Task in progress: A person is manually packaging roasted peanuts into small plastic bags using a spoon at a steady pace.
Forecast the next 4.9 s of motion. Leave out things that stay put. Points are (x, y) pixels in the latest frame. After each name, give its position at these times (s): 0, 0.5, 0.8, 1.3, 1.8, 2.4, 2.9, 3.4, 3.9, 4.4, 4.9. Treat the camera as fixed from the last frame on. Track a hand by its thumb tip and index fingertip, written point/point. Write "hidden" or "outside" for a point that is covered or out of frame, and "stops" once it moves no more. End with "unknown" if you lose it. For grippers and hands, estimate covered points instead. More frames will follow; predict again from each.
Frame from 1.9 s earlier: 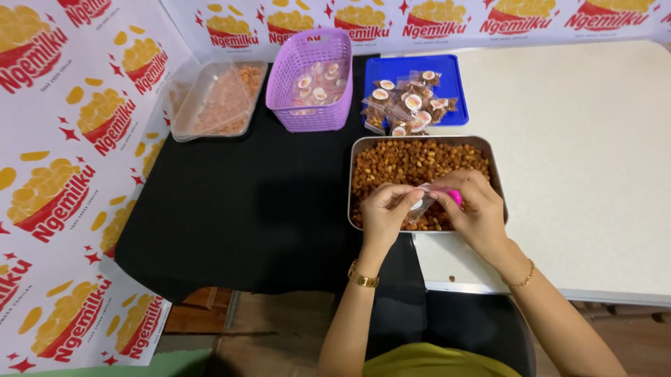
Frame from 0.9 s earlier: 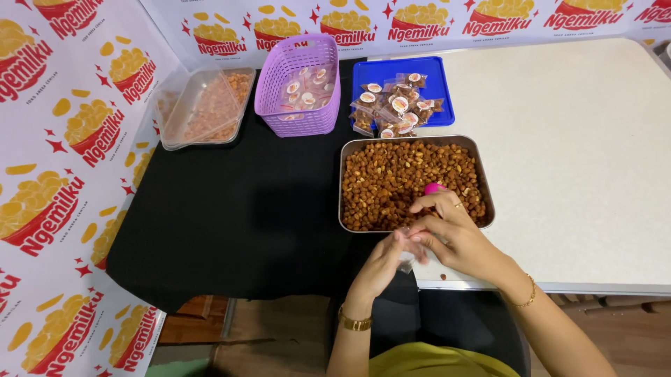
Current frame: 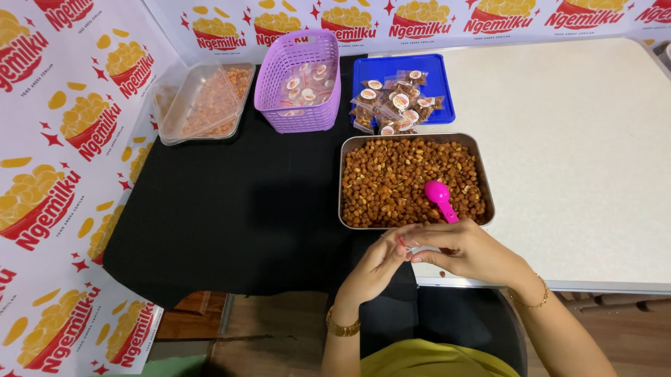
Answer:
small clear zip bag with round sticker: (414, 249) (406, 250) (396, 240) (371, 235) (377, 237) (367, 226) (389, 192) (388, 193) (380, 189) (372, 188) (371, 186)
pink plastic measuring spoon: (442, 201) (442, 201) (442, 201) (448, 190) (433, 166) (429, 166) (440, 156) (422, 163) (421, 160) (443, 193) (424, 194)
left hand: (405, 244)/(421, 231) (412, 250)/(413, 231) (401, 244)/(403, 231) (379, 238)/(377, 225) (385, 244)/(381, 227) (388, 230)/(376, 205) (411, 195)/(391, 170) (409, 195)/(389, 172) (400, 192)/(379, 169) (391, 188)/(370, 166) (391, 186)/(374, 167)
right hand: (412, 259)/(399, 246) (408, 272)/(404, 259) (431, 256)/(425, 225) (457, 210)/(453, 200) (437, 161)/(431, 164) (443, 150)/(434, 160) (461, 132)/(449, 150) (428, 158)/(424, 157) (429, 161)/(423, 147) (449, 176)/(451, 181) (422, 186)/(426, 189)

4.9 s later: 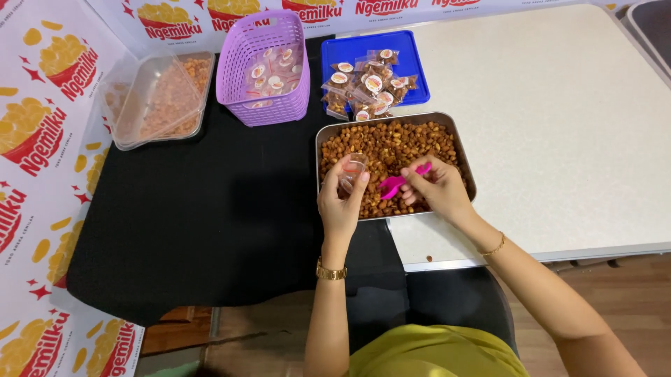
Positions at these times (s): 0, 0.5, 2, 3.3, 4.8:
small clear zip bag with round sticker: (349, 176) (349, 177) (361, 179) (335, 176) (350, 172)
pink plastic measuring spoon: (404, 180) (395, 178) (397, 149) (400, 166) (420, 154)
left hand: (370, 174)/(351, 156) (370, 174)/(349, 158) (378, 181)/(359, 160) (314, 178)/(334, 157) (335, 170)/(353, 157)
right hand: (401, 171)/(406, 174) (393, 171)/(394, 170) (410, 139)/(402, 137) (407, 157)/(401, 161) (429, 135)/(422, 142)

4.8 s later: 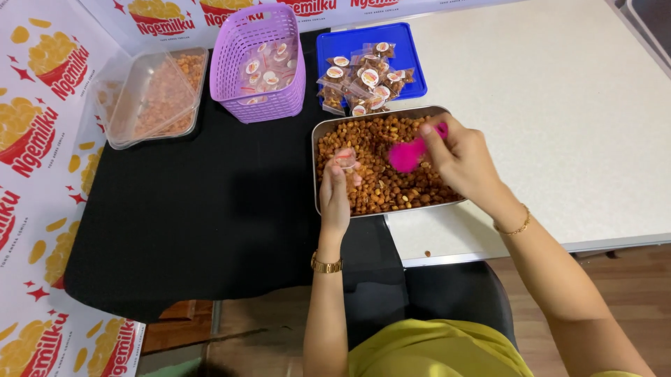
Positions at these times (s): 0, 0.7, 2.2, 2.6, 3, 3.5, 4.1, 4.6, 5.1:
small clear zip bag with round sticker: (346, 168) (346, 167) (358, 174) (359, 175) (343, 172) (376, 172) (388, 169) (379, 170) (349, 171)
pink plastic measuring spoon: (416, 148) (421, 160) (395, 136) (396, 137) (423, 163) (417, 183) stops
left hand: (331, 166)/(349, 152) (332, 167)/(350, 154) (347, 169)/(359, 157) (347, 169)/(360, 156) (350, 168)/(354, 158) (381, 169)/(374, 151) (402, 179)/(391, 159) (373, 163)/(379, 161) (375, 164)/(353, 158)
right hand: (425, 128)/(419, 135) (440, 139)/(430, 146) (413, 118)/(401, 126) (417, 117)/(405, 124) (425, 159)/(429, 152) (416, 173)/(421, 162) (398, 166)/(399, 162) (405, 162)/(404, 157) (439, 196)/(446, 191)

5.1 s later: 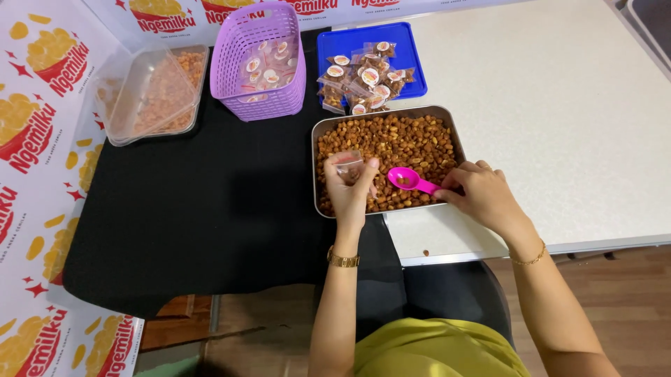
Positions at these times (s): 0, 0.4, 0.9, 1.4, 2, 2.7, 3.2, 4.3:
small clear zip bag with round sticker: (349, 169) (345, 171) (354, 172) (371, 172) (375, 173) (373, 171) (372, 171) (387, 156)
pink plastic measuring spoon: (416, 182) (416, 177) (413, 165) (427, 138) (409, 143) (405, 144) (411, 143) (417, 172)
left hand: (376, 162)/(353, 156) (367, 162)/(350, 161) (372, 160)/(352, 152) (389, 172)/(359, 144) (392, 174)/(362, 144) (391, 173)/(359, 143) (390, 172)/(357, 145) (392, 165)/(385, 148)
right hand: (439, 195)/(446, 190) (435, 178)/(440, 179) (434, 155)/(429, 158) (463, 116)/(453, 130) (428, 127)/(423, 130) (425, 130)/(421, 132) (440, 124)/(430, 134) (385, 173)/(388, 155)

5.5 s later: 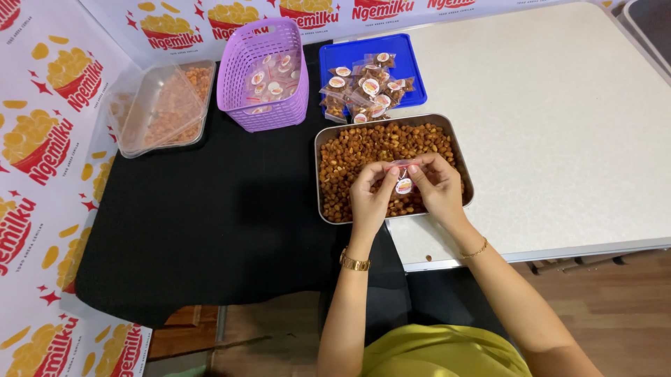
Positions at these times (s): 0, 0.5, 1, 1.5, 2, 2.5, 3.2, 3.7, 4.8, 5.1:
small clear zip bag with round sticker: (404, 180) (403, 181) (400, 181) (401, 181) (401, 181) (396, 182) (398, 185) (399, 185) (395, 188) (391, 186)
left hand: (399, 169)/(396, 165) (405, 171)/(400, 165) (399, 168)/(397, 167) (400, 170)/(398, 166) (402, 171)/(402, 165) (393, 170)/(396, 163) (401, 174)/(401, 165) (398, 172)/(394, 170) (389, 174)/(390, 181) (381, 172)/(385, 175)
right hand: (410, 165)/(410, 160) (404, 169)/(405, 164) (404, 168)/(406, 164) (401, 172)/(403, 167) (403, 172)/(404, 166) (400, 172)/(404, 169) (402, 174)/(404, 175) (403, 175)/(404, 174) (397, 181)/(400, 184) (403, 177)/(404, 177)

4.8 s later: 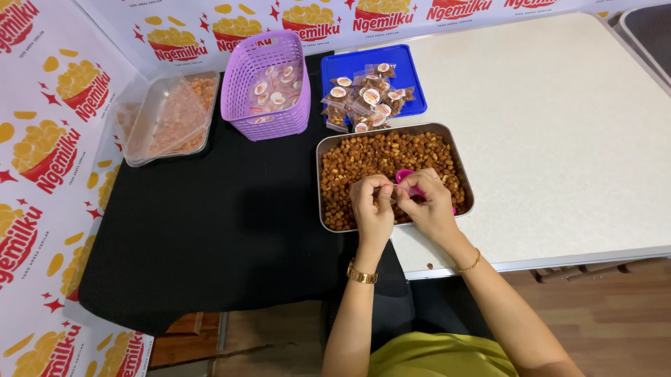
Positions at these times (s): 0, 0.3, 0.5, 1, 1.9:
small clear zip bag with round sticker: (394, 196) (391, 193) (392, 191) (393, 194) (405, 168)
left hand: (388, 182)/(389, 188) (380, 180)/(384, 183) (385, 178)/(385, 175) (388, 180)/(387, 191) (401, 179)/(394, 168)
right hand: (396, 189)/(399, 191) (402, 184)/(403, 185) (404, 180)/(404, 180) (403, 182)/(405, 184) (433, 164)/(438, 158)

